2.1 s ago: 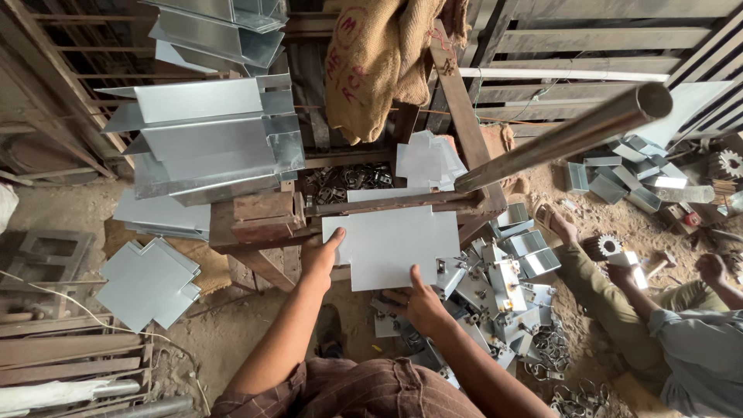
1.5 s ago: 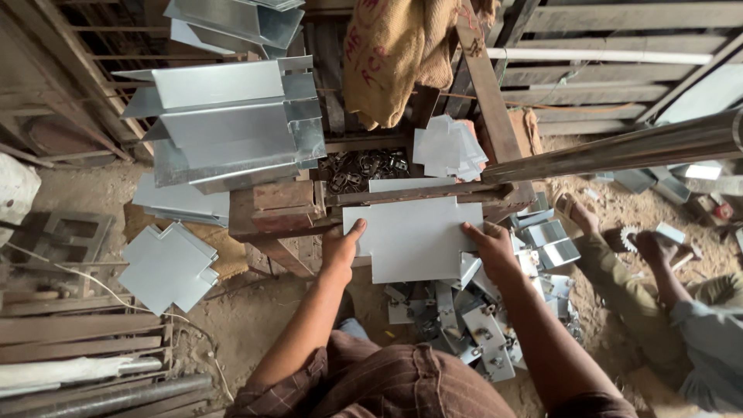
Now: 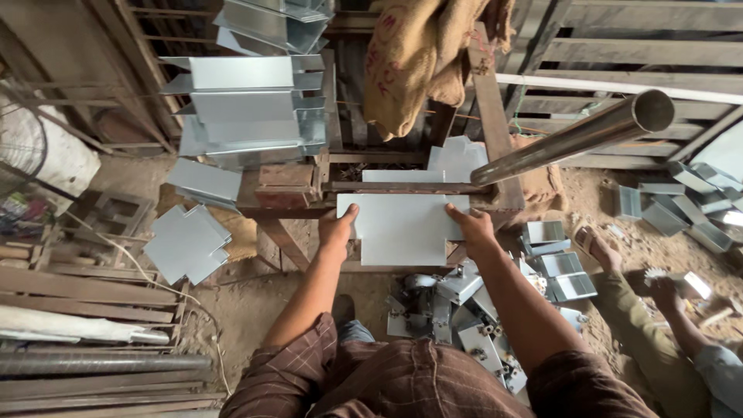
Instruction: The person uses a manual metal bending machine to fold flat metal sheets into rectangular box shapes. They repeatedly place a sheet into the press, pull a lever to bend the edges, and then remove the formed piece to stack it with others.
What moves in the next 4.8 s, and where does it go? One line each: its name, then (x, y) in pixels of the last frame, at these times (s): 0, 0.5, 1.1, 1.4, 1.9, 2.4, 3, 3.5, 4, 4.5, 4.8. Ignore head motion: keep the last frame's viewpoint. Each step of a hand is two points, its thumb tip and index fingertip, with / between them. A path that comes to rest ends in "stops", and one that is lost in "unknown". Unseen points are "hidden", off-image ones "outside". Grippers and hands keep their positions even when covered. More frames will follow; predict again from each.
notched metal sheet: (403, 221) (404, 218) (404, 218) (405, 215) (407, 221) (399, 216) (402, 208) (401, 212) (404, 210) (402, 204) (425, 187)
steel pipe lever of the bending machine: (569, 143) (569, 143) (569, 143) (569, 143) (573, 149) (567, 211) (514, 244) (489, 256) (495, 267) (563, 228) (523, 81)
left hand: (356, 207)/(354, 206) (358, 205)/(356, 203) (358, 204)/(356, 203) (358, 203)/(357, 202) (344, 245)/(331, 242) (439, 267)/(431, 234) (415, 251)/(429, 224) (410, 242)/(427, 226) (411, 241)/(428, 226) (446, 213)/(438, 198) (449, 171)/(436, 151)
right hand: (449, 206)/(452, 211) (449, 203)/(451, 208) (450, 204)/(453, 211) (449, 204)/(458, 215) (691, 78)/(633, 93) (643, 178)/(586, 189) (492, 325)/(502, 312) (471, 346)/(489, 316) (480, 338)/(512, 304) (659, 241)/(587, 231) (492, 200)/(505, 183)

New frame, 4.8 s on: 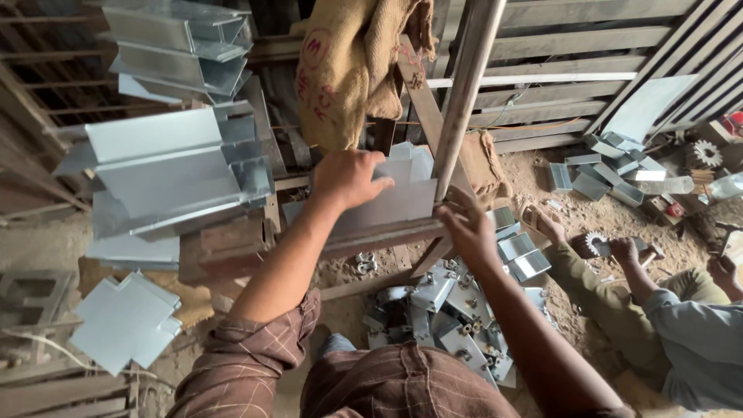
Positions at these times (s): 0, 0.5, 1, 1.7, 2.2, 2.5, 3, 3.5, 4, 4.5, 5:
notched metal sheet: (377, 204) (392, 210) (422, 231) (365, 219) (360, 219) (357, 213) (356, 207) (361, 215) (388, 271) (362, 236) (377, 220)
left hand: (397, 187)/(380, 170) (403, 197)/(389, 175) (386, 241)/(381, 233) (328, 307)/(322, 292) (337, 327)/(329, 307) (343, 337)/(336, 319) (339, 343)/(334, 330) (337, 322)/(318, 290) (348, 278)/(350, 276) (356, 247)/(349, 253) (363, 214)/(348, 213)
right hand: (444, 207)/(451, 187) (425, 207)/(432, 200) (453, 267)/(454, 258) (383, 270)/(367, 254) (381, 274)/(365, 255) (379, 261)/(358, 245) (372, 238)/(358, 227) (379, 258)/(362, 248) (437, 293)/(432, 290) (416, 241)/(422, 223) (365, 262)/(420, 229)

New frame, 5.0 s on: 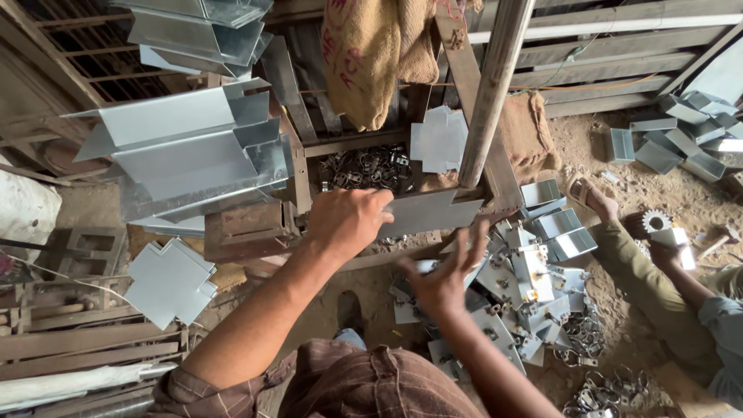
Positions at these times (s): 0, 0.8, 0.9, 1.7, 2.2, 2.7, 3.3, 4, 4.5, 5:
notched metal sheet: (410, 215) (400, 195) (403, 209) (389, 236) (394, 232) (419, 197) (406, 228) (393, 225) (384, 222) (381, 218)
steel pipe lever of the bending machine: (493, 87) (493, 87) (493, 87) (517, 320) (559, 321) (515, 80) stops
left hand: (395, 212)/(378, 210) (384, 179)/(382, 182) (383, 199)/(384, 208) (409, 278)/(422, 234) (410, 268)/(426, 238) (432, 188)/(405, 167) (415, 233)/(387, 199) (349, 303)/(344, 270) (376, 290)/(379, 276) (372, 275)/(376, 266)
right hand: (395, 261)/(460, 234) (373, 247)/(401, 186) (391, 272)/(418, 211) (580, 352)/(511, 321) (632, 310)/(549, 290) (497, 209)/(520, 184) (466, 249)/(475, 253) (415, 276)/(400, 267) (401, 272)/(385, 257) (446, 272)/(445, 269)

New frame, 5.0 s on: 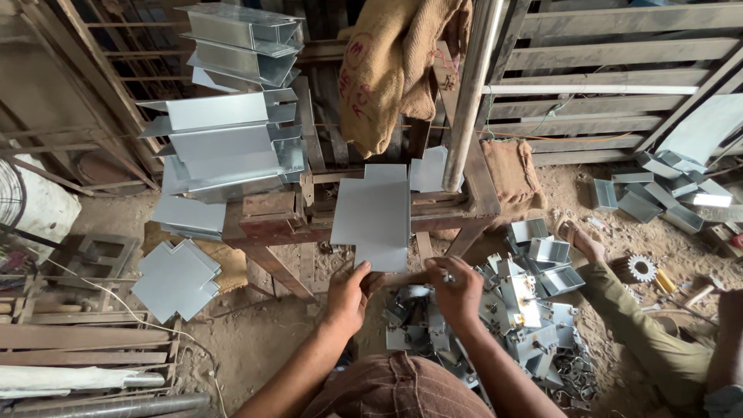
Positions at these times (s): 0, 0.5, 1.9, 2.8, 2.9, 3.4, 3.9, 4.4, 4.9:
notched metal sheet: (377, 216) (412, 258) (417, 260) (402, 238) (401, 239) stops
left hand: (366, 265)/(370, 258) (340, 272)/(343, 272) (362, 273)/(371, 273) (352, 229)/(353, 237) (353, 230)/(353, 241) (352, 231)/(352, 236) stops
right hand: (430, 263)/(430, 263) (511, 244)/(454, 227) (507, 263)/(509, 254) (478, 240)/(463, 238) (471, 236)/(457, 234) (467, 237)/(457, 240) (448, 227)/(446, 231) (447, 224)/(443, 227) (445, 228)/(445, 234)

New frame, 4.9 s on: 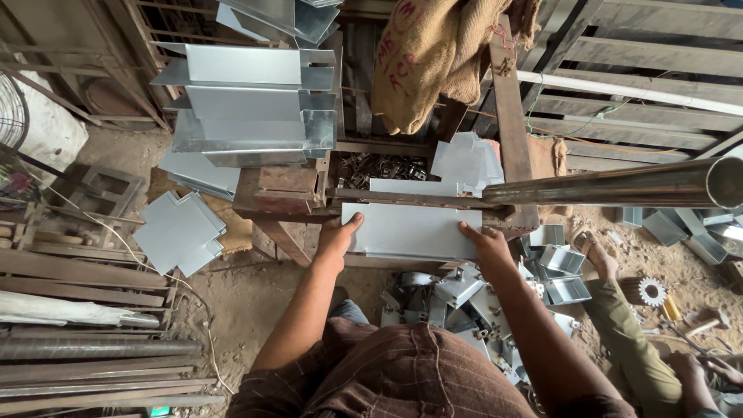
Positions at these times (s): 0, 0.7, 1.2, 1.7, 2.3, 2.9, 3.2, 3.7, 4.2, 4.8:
notched metal sheet: (411, 225) (413, 223) (411, 220) (410, 222) (410, 220) (410, 220) (413, 221) (410, 207) (409, 200) (409, 217)
steel pipe lever of the bending machine: (612, 187) (612, 187) (612, 187) (612, 187) (612, 187) (612, 187) (612, 187) (587, 194) (544, 278) (496, 276)
left hand: (361, 217)/(359, 215) (363, 212)/(361, 215) (362, 211)/(360, 213) (360, 211)/(359, 214) (361, 210)/(359, 212) (360, 210)/(359, 213) (347, 221)/(338, 230) (429, 252)/(426, 230) (430, 239)/(424, 220) (438, 241)/(420, 236)
right hand: (464, 226)/(463, 231) (464, 219)/(465, 223) (463, 217)/(462, 221) (461, 216)/(467, 221) (462, 216)/(474, 220) (461, 216)/(461, 221) (532, 215)/(524, 218) (721, 162)/(654, 172) (576, 344)/(557, 342) (476, 361)/(482, 322)

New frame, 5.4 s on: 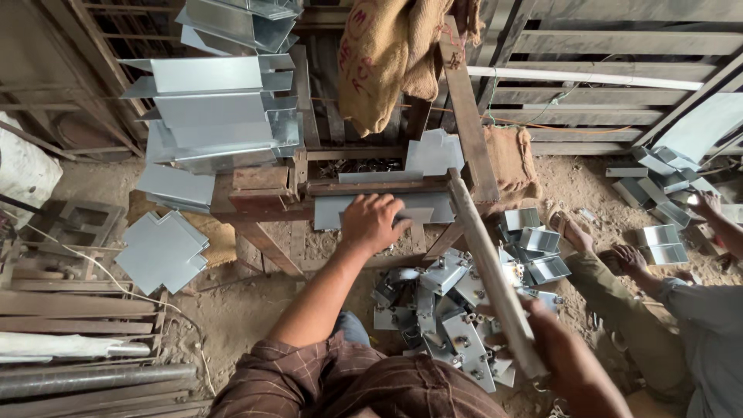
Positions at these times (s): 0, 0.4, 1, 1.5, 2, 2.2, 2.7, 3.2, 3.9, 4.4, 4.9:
notched metal sheet: (384, 204) (395, 190) (398, 184) (399, 186) (409, 239) (370, 227) (390, 208) (396, 206) (395, 205) (394, 206) (401, 210)
steel pipe lever of the bending machine: (491, 269) (487, 86) stops
left hand: (412, 221)/(399, 205) (423, 194)/(412, 149) (419, 194)/(406, 156) (414, 189)/(409, 153) (377, 251)/(381, 210) (364, 257)/(363, 231) (375, 246)/(382, 249) (381, 256)/(384, 255) (381, 260)/(384, 258) (380, 261)/(382, 261) (389, 250)/(391, 250)
right hand: (535, 296)/(507, 295) (521, 182)/(516, 159) (437, 203)/(438, 198) (459, 201)/(454, 207) (449, 291)/(439, 275) (399, 289)/(387, 274) (401, 264)/(391, 247) (453, 311)/(454, 298) (460, 319)/(461, 311) stops

